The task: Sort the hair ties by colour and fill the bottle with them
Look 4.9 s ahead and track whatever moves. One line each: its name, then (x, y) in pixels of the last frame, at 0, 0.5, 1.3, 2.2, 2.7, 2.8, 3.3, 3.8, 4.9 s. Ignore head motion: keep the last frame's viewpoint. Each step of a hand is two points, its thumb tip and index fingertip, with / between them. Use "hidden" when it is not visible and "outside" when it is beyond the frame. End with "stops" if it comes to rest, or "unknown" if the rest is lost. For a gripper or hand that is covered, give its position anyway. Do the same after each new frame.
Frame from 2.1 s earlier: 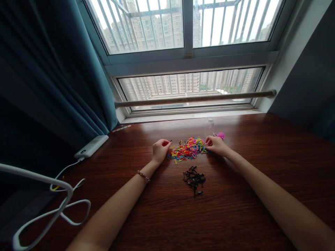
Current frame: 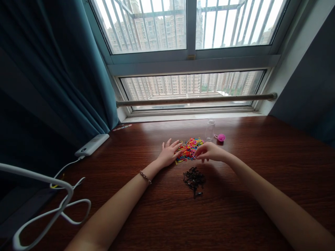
black hair tie: hidden (206, 148) (197, 164) hidden hidden hidden hidden hidden hidden
black hair tie: hidden hidden hidden hidden hidden hidden (198, 145) (196, 159) hidden
left hand: (182, 151)/(183, 144) (179, 149)/(180, 145) (174, 145)/(174, 145) (185, 153)/(185, 140) (183, 151)/(183, 142) (183, 150)/(182, 142) (184, 153)/(185, 144) (183, 151)/(185, 147) (173, 145)/(177, 141)
right hand: (198, 159)/(196, 159) (208, 150)/(207, 150) (200, 161)/(198, 160) (209, 145)/(206, 145) (205, 148)/(204, 149) (205, 147)/(204, 148) (199, 148)/(199, 147) (198, 161)/(196, 160) (201, 144)/(202, 145)

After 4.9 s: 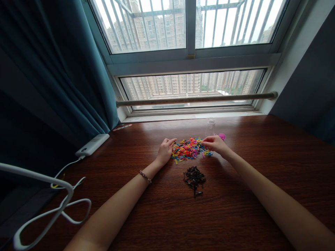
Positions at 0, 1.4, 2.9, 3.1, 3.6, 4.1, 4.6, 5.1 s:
black hair tie: hidden hidden hidden (172, 144) (171, 140) (199, 169) (198, 168) hidden
left hand: (173, 145)/(177, 141) (173, 147)/(171, 148) (172, 146)/(172, 144) (171, 146)/(172, 143) (172, 143)/(172, 141) (197, 172)/(199, 173) (198, 174)/(197, 172) (196, 170)/(197, 168)

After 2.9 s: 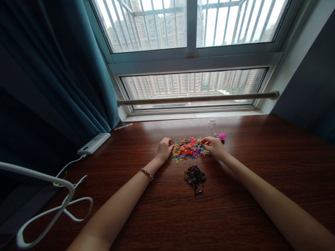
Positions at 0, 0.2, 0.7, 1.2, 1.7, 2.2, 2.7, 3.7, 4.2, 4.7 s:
black hair tie: hidden (172, 144) (172, 139) (200, 169) (199, 167) hidden hidden hidden hidden hidden
left hand: (172, 145)/(173, 143) (172, 145)/(173, 143) (173, 142)/(173, 140) (198, 171)/(200, 172) (198, 173)/(198, 171) (196, 169)/(198, 167) (183, 150)/(184, 142) (183, 150)/(183, 145) (183, 149)/(183, 147) (179, 146)/(180, 146)
right hand: (202, 144)/(200, 143) (202, 146)/(196, 143) (202, 147)/(197, 147) (202, 144)/(198, 143) (200, 146)/(199, 145) (201, 146)/(200, 144) (202, 145)/(200, 141) (204, 142)/(203, 140) (204, 140)/(204, 138) (203, 142)/(202, 141)

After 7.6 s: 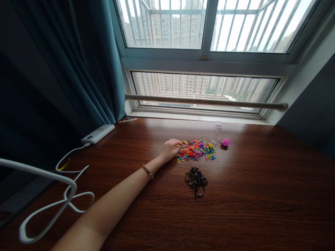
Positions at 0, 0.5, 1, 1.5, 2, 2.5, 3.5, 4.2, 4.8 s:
left hand: (182, 147)/(183, 146) (182, 148)/(186, 149) (182, 148)/(184, 149) (181, 146)/(183, 143) (197, 169)/(204, 157) (190, 152)/(190, 143) (189, 156)/(188, 156) (183, 155)/(191, 156) (182, 155)/(190, 156)

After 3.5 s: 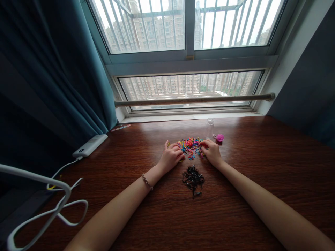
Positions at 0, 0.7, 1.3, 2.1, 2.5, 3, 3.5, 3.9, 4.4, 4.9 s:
left hand: (185, 156)/(184, 157) (179, 156)/(187, 156) (178, 156)/(186, 156) (178, 158)/(187, 156) (180, 156)/(188, 154) (181, 149)/(181, 147) (189, 159)/(191, 157) (183, 154)/(187, 149) (180, 150)/(182, 144) (184, 155)/(188, 148)
right hand: (202, 146)/(199, 146) (195, 150)/(191, 150) (200, 146)/(196, 145) (202, 145)/(199, 143) (195, 151)/(194, 151) (193, 155)/(192, 156) (194, 151)/(189, 150) (195, 150)/(190, 149) (198, 148)/(196, 147) (198, 147)/(194, 147)

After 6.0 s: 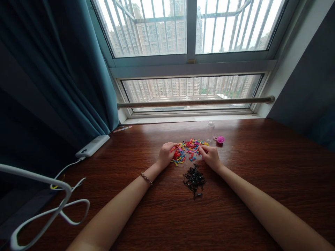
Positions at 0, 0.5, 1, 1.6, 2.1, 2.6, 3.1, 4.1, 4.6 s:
black hair tie: hidden hidden hidden hidden hidden hidden (194, 140) (190, 165) hidden
left hand: (177, 148)/(179, 147) (175, 146)/(176, 145) (175, 145)/(175, 145) (184, 152)/(187, 151) (183, 141)/(185, 143) (183, 143)/(186, 144) (181, 143)/(181, 142) stops
right hand: (199, 147)/(199, 154) (199, 148)/(198, 154) (200, 146)/(198, 151) (196, 143)/(191, 144) (196, 143)/(192, 141) (195, 145)/(191, 143) (196, 142)/(192, 140) (193, 164)/(192, 166) (196, 143)/(193, 144)

